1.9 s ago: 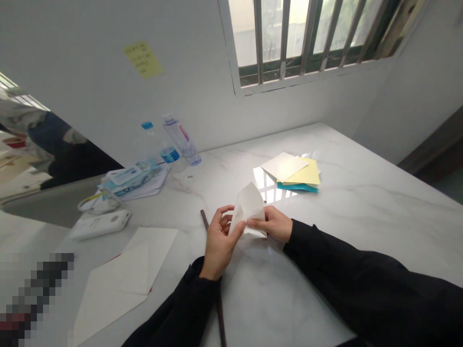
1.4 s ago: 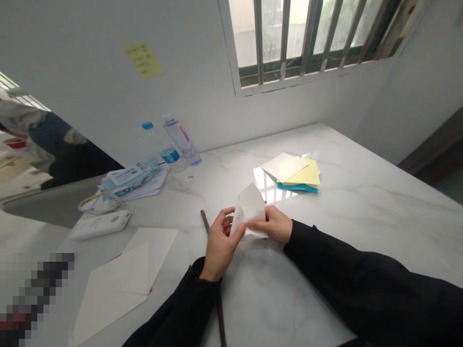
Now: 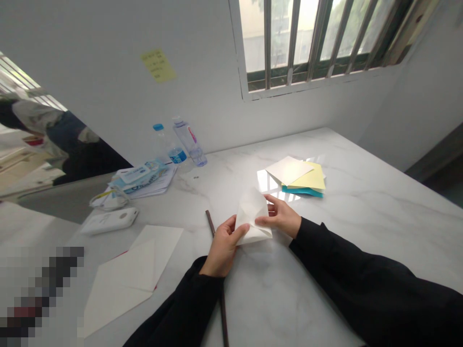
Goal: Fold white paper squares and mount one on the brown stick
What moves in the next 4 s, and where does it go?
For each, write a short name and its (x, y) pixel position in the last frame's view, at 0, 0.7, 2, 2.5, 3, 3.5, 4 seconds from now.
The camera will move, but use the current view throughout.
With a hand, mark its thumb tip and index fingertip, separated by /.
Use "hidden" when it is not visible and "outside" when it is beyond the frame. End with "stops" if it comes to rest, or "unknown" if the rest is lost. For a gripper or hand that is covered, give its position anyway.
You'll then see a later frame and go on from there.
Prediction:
creased white paper square: (253, 216) (254, 215) (238, 219) stops
left hand: (252, 223)/(253, 214) (254, 224)/(252, 216) (241, 221)/(240, 213) (242, 221)/(241, 214) stops
right hand: (255, 222)/(254, 200) (254, 227)/(251, 212) (249, 242)/(249, 236) (253, 233)/(245, 231) (247, 240)/(245, 237) (249, 233)/(253, 232) (250, 240)/(252, 241)

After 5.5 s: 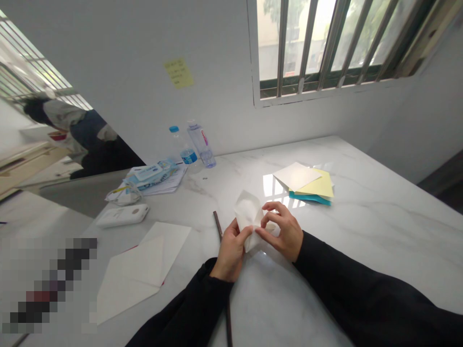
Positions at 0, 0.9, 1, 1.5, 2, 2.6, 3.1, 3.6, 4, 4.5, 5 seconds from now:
creased white paper square: (250, 218) (257, 217) (257, 216) (257, 218) (261, 225) (262, 233) (260, 225) (261, 226) (262, 227) (265, 232) (264, 228)
left hand: (257, 225)/(255, 216) (260, 225)/(259, 211) (260, 225)/(260, 211) (261, 226)/(259, 216) (262, 230)/(260, 218) (267, 235)/(268, 231) (261, 232)/(263, 223) (262, 233)/(263, 222) (263, 235)/(264, 224) (267, 240)/(269, 234) (264, 235)/(266, 224)
right hand: (259, 229)/(263, 228) (258, 228)/(259, 210) (258, 227)/(260, 210) (260, 224)/(255, 217) (264, 216)/(259, 216) (261, 230)/(253, 227) (267, 219)/(261, 206) (266, 221)/(261, 212) (265, 217)/(263, 210) (270, 214)/(263, 201) (270, 215)/(268, 211)

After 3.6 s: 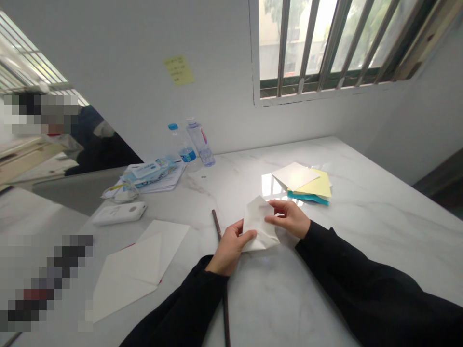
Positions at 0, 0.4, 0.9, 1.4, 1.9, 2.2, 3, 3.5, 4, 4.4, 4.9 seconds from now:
creased white paper square: (260, 225) (261, 226) (263, 230) (262, 227) (262, 226) (263, 225) (260, 226) (260, 223) (256, 219) (250, 212) (248, 209)
left hand: (260, 232)/(261, 221) (261, 233)/(263, 223) (266, 239)/(268, 232) (263, 233)/(264, 223) (264, 233)/(263, 222) (265, 232)/(266, 224) (262, 230)/(261, 219) (261, 229)/(261, 220) (258, 226)/(257, 217) (254, 221)/(252, 213) (252, 220)/(248, 212)
right hand: (265, 220)/(260, 211) (264, 216)/(261, 209) (268, 213)/(262, 200) (269, 214)/(267, 210) (267, 227)/(267, 227) (264, 230)/(264, 228) (261, 226)/(263, 197) (261, 229)/(259, 203) (262, 228)/(256, 220) (263, 233)/(261, 226) (261, 229)/(265, 224)

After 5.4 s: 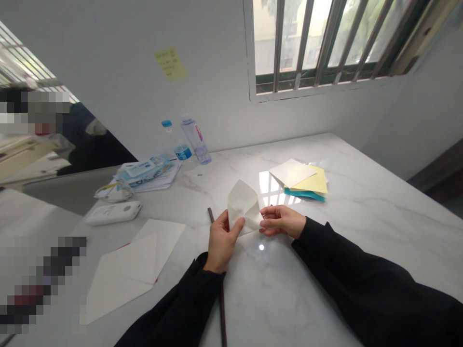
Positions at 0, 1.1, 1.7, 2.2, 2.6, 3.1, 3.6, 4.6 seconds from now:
creased white paper square: (244, 206) (255, 222) (261, 233) (261, 237) (261, 230) (258, 235) stops
left hand: (247, 217)/(243, 208) (257, 226)/(256, 213) (263, 237)/(267, 227) (263, 238)/(267, 230) (261, 237)/(264, 226) (261, 236)/(263, 226) stops
right hand: (258, 225)/(260, 218) (259, 217)/(254, 206) (264, 212)/(257, 200) (260, 219)/(251, 212) (261, 215)/(257, 212) (265, 215)/(255, 217) (264, 225)/(258, 228) (260, 229)/(255, 231)

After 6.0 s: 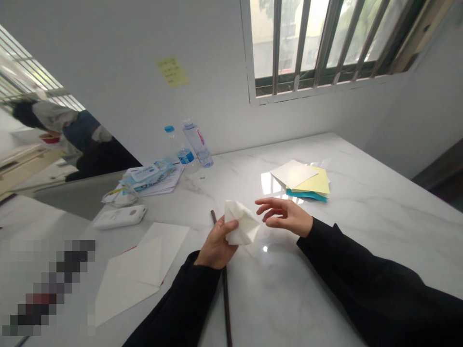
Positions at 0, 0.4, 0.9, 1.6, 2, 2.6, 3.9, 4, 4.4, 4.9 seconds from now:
creased white paper square: (242, 223) (171, 300) (237, 214) (247, 220) (249, 218) (249, 210) (254, 236) (249, 240) (251, 248) (255, 250)
left hand: (238, 221)/(242, 211) (192, 250)/(222, 251) (238, 213)/(237, 205) (248, 217)/(246, 211) (247, 215)/(245, 206) (246, 215)/(238, 201) (243, 232)/(248, 225) (239, 231)/(246, 226) (246, 238)/(254, 235) (249, 243)/(259, 234)
right hand: (264, 225)/(255, 204) (264, 220)/(254, 210) (263, 210)/(256, 209) (257, 220)/(260, 225) (258, 214)/(263, 224) (259, 218)/(263, 194) (258, 235)/(257, 216) (258, 246)/(255, 223) (266, 256)/(265, 254) (269, 258)/(261, 255)

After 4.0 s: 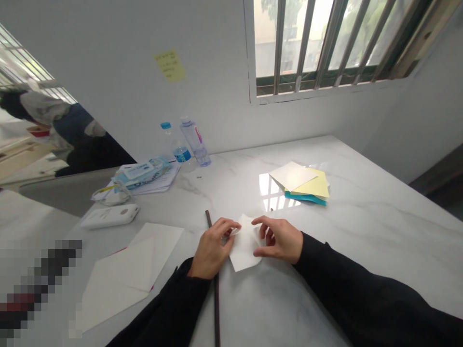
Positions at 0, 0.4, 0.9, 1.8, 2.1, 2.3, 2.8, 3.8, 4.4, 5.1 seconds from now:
creased white paper square: (246, 244) (248, 252) (253, 254) (257, 258) (260, 262) (263, 264) (261, 263) (264, 265) stops
left hand: (235, 234)/(243, 229) (243, 241)/(251, 238) (246, 247)/(256, 237) (252, 256)/(262, 244) (247, 252)/(262, 244) (247, 250)/(261, 244) (250, 250)/(261, 242) (259, 265)/(265, 257) (256, 260)/(265, 249) (259, 261)/(265, 249)
right hand: (256, 251)/(253, 226) (264, 261)/(262, 259) (266, 264)/(259, 260) (273, 262)/(269, 260) (278, 269)/(265, 252) (287, 277)/(281, 278) (281, 275)/(282, 276) (276, 266)/(268, 257) (276, 266)/(268, 258) (278, 264)/(273, 255)

